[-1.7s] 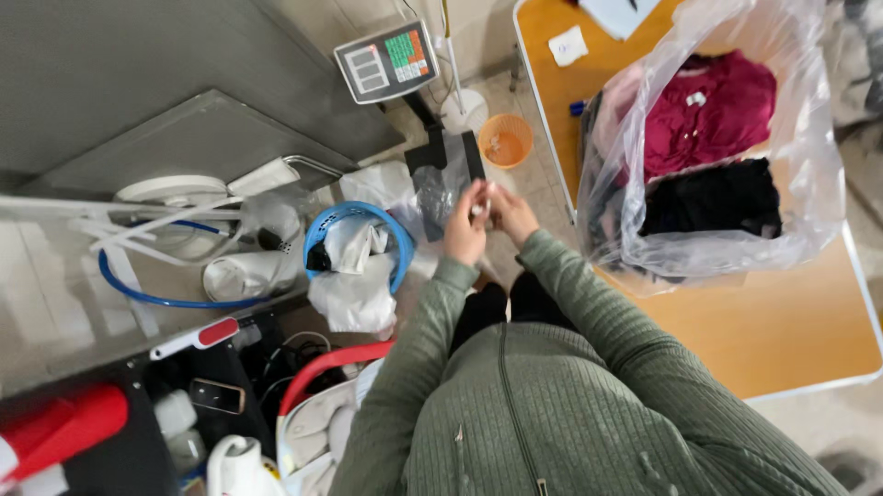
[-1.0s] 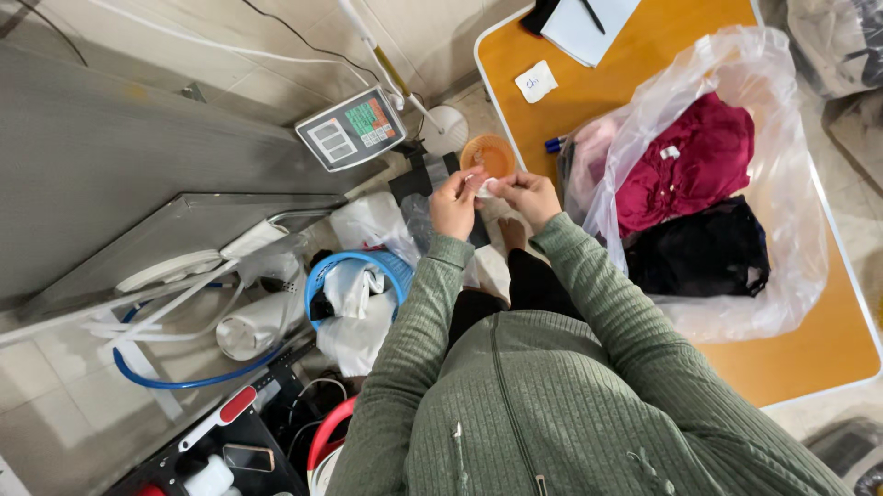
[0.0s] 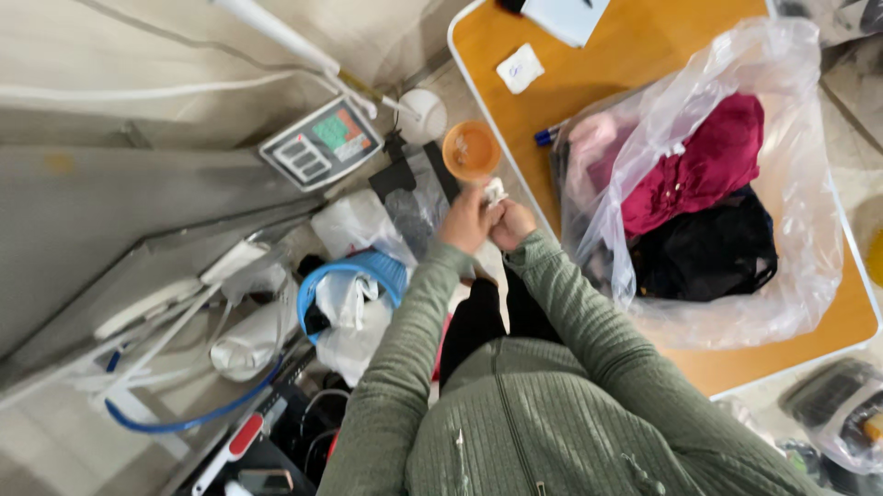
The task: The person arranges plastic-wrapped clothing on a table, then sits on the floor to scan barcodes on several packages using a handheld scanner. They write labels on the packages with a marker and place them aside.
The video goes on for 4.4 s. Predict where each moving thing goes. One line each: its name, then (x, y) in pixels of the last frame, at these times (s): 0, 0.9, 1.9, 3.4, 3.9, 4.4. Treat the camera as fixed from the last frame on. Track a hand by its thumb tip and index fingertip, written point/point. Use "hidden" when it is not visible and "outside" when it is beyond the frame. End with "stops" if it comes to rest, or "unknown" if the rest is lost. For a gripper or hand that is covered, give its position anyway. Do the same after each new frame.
small crumpled white paper: (494, 192) (460, 196) hidden hidden hidden hidden
thick blue marker: (548, 136) hidden (698, 348) hidden outside outside
thin blue pen: hidden hidden hidden (667, 241) (715, 229) (715, 229)
left hand: (497, 203)/(488, 184) (473, 231)/(462, 214) (624, 321)/(625, 295) (748, 281)/(752, 259) outside outside
right hand: (496, 196)/(486, 192) (529, 194)/(536, 191) (630, 291)/(635, 282) (809, 372)/(860, 360) outside outside

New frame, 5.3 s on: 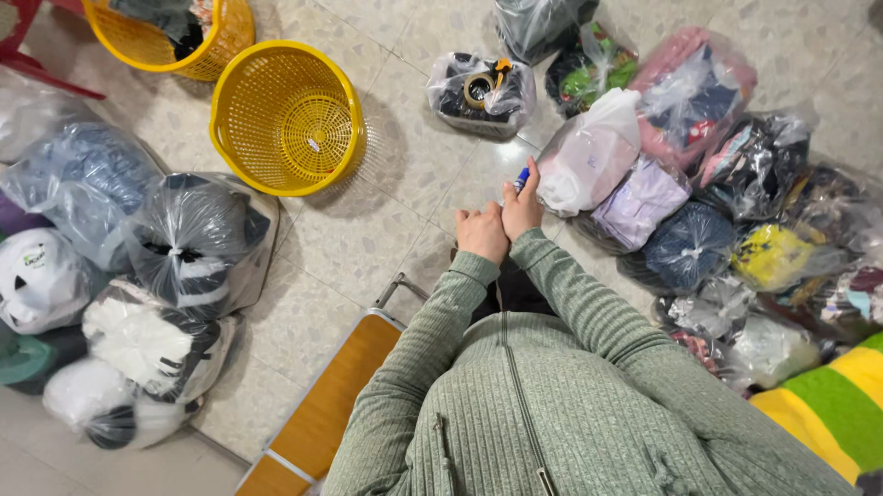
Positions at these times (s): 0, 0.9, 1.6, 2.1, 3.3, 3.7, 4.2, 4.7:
thick blue marker: (517, 187) (476, 76) (456, 53) (462, 67) (472, 99) (478, 90) (494, 68) (506, 50)
small blue marker cap: hidden hidden hidden hidden (457, 99) (461, 90) (478, 60) hidden
left hand: (502, 223)/(500, 217) (459, 101)/(457, 99) (431, 65)/(430, 64) (440, 76)/(434, 76) (459, 102)/(457, 98) (463, 94)/(462, 90) (483, 63)/(483, 61) (504, 34)/outside
right hand: (508, 185)/(533, 158) (470, 76)/(495, 55) (453, 51)/(484, 45) (461, 57)/(492, 61) (470, 95)/(489, 95) (477, 86)/(491, 84) (491, 70)/(503, 67) (501, 48)/(503, 47)

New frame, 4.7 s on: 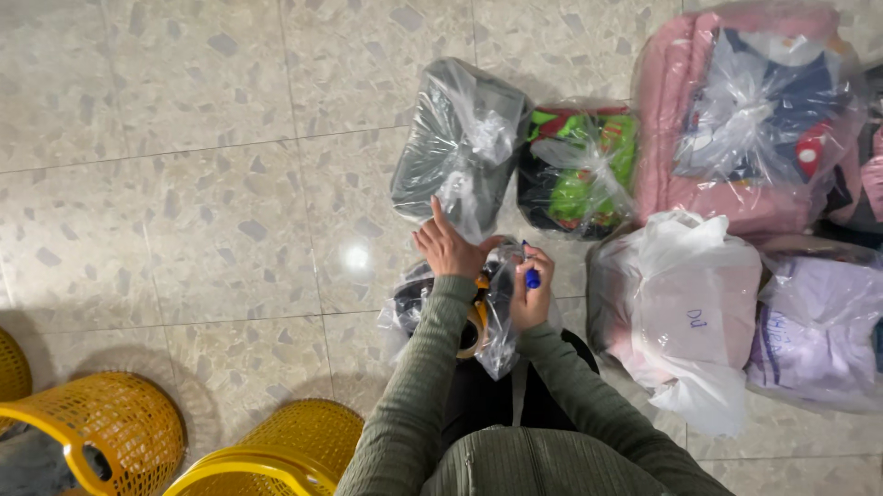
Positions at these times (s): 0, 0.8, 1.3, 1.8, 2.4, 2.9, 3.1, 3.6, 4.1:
thick blue marker: (530, 267) (547, 279) (544, 314) (534, 316) (531, 321) (527, 321) (518, 329) (453, 309) (466, 278)
orange tape dispenser with tape roll: (469, 322) (469, 322) (469, 322) (461, 330) (446, 374) (440, 463) (409, 432) (404, 369) (406, 373)
clear bag of gray-green clothes: (459, 147) (426, 142) (439, 152) (440, 194) stops
left hand: (502, 238)/(433, 200) (386, 146)/(370, 149) (424, 166)/(401, 166) (464, 314)/(446, 290) (437, 372)/(410, 357) (426, 438)/(427, 424) (399, 425)/(389, 427) (404, 381)/(394, 385) (433, 311)/(431, 303)
right hand: (519, 269)/(522, 266) (531, 284)/(542, 285) (521, 316)/(536, 314) (517, 328)/(525, 317) (521, 333)/(520, 324) (518, 334)/(515, 327) (505, 337)/(504, 339) (450, 307)/(449, 297) (447, 271)/(459, 270)

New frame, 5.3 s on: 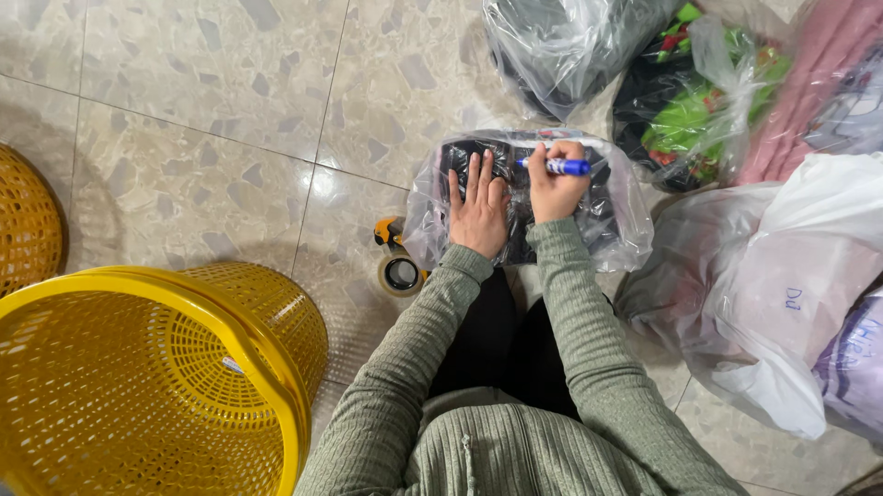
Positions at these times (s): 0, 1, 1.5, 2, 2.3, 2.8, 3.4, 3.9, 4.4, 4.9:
thick blue marker: (555, 165) (578, 166) (569, 159) (547, 171) (545, 170) (566, 172) (579, 178) (585, 174) (591, 170) (578, 168)
right hand: (539, 150)/(550, 161) (561, 144)/(571, 153) (547, 144)/(560, 154) (529, 158)/(543, 165) (529, 161)/(542, 168) (543, 155)/(554, 161) (557, 156)/(568, 165) (566, 158)/(576, 167) (577, 160)/(586, 168) (557, 152)/(569, 163)

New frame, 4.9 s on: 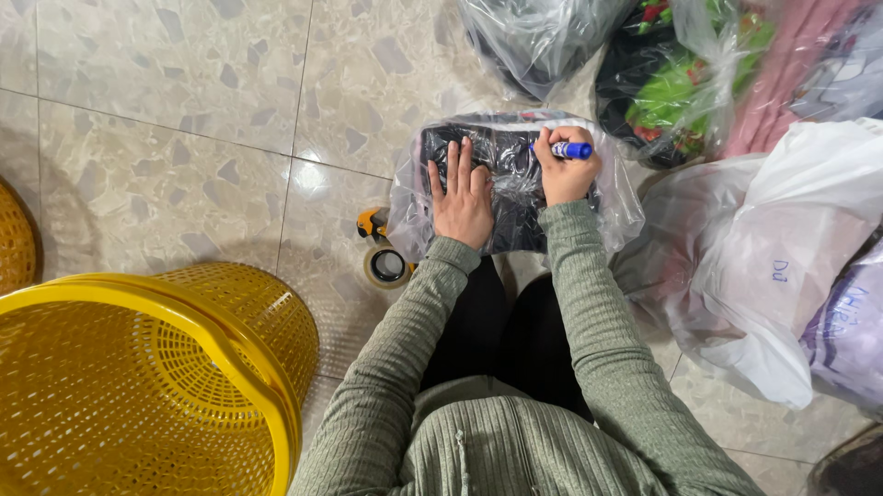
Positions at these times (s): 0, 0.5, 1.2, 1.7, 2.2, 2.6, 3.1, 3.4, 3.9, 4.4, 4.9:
thick blue marker: (564, 149) (636, 182) (605, 281) (620, 369) (595, 299) (505, 272) (617, 270) (660, 201) (668, 226) (714, 305) (760, 300)
small blue marker cap: hidden (472, 179) (532, 289) (548, 357) (550, 321) (463, 300) (577, 277) hidden hidden hidden hidden
clear bag of black clothes: (512, 186) (512, 186) (512, 186) (512, 186) (512, 186) (512, 186) (512, 186) (519, 182) (566, 194) (668, 219) (648, 217)
clear bag of gray-green clothes: (542, 28) (542, 28) (542, 28) (542, 28) (542, 28) (542, 28) (542, 28) (542, 28) (542, 28) (542, 28) outside
left hand: (489, 182)/(483, 177) (480, 181)/(479, 171) (544, 297)/(544, 277) (567, 376)/(548, 350) (561, 330)/(561, 337) (404, 259)/(421, 252) (402, 202)/(381, 188) (475, 206)/(406, 166) (493, 155)/(490, 136) (745, 191)/(784, 160) (539, 25)/(537, 9)
right hand: (543, 133)/(555, 144) (633, 161)/(639, 169) (579, 261)/(603, 262) (648, 384)/(613, 350) (617, 290)/(594, 286) (515, 261)/(501, 252) (623, 254)/(614, 243) (607, 204)/(661, 207) (652, 238)/(669, 231) (693, 309)/(704, 309) (736, 280)/(751, 302)

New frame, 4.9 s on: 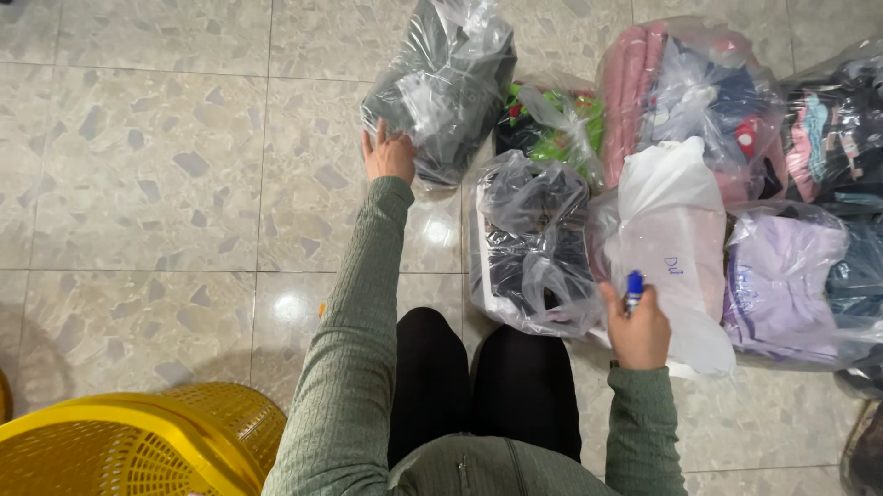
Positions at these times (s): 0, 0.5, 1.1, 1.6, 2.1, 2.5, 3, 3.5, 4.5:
thick blue marker: (633, 293) (587, 318) (487, 288) (476, 274) (507, 221) (489, 317) (436, 280) (462, 278) (556, 285)
small blue marker cap: hidden hidden (499, 255) (488, 242) (478, 259) (468, 276) (414, 264) (433, 280) (512, 303)
clear bag of gray-green clothes: (441, 91) (423, 144) (384, 246) (396, 252) (391, 259) (377, 259) (380, 263) (386, 262) (371, 264)
left hand: (411, 151)/(408, 142) (420, 235)/(417, 235) (472, 322)/(468, 311) (312, 234)/(311, 219) (314, 300)/(295, 292) (376, 305)/(383, 281) (394, 294)/(383, 270) (424, 299)/(409, 265) (402, 346)/(408, 342)
right hand: (607, 283)/(631, 299) (566, 286)/(573, 265) (448, 292)/(481, 271) (473, 274)/(469, 257) (500, 219)/(503, 208) (482, 309)/(494, 281) (408, 273)/(425, 271) (437, 267)/(448, 268) (555, 269)/(554, 279)

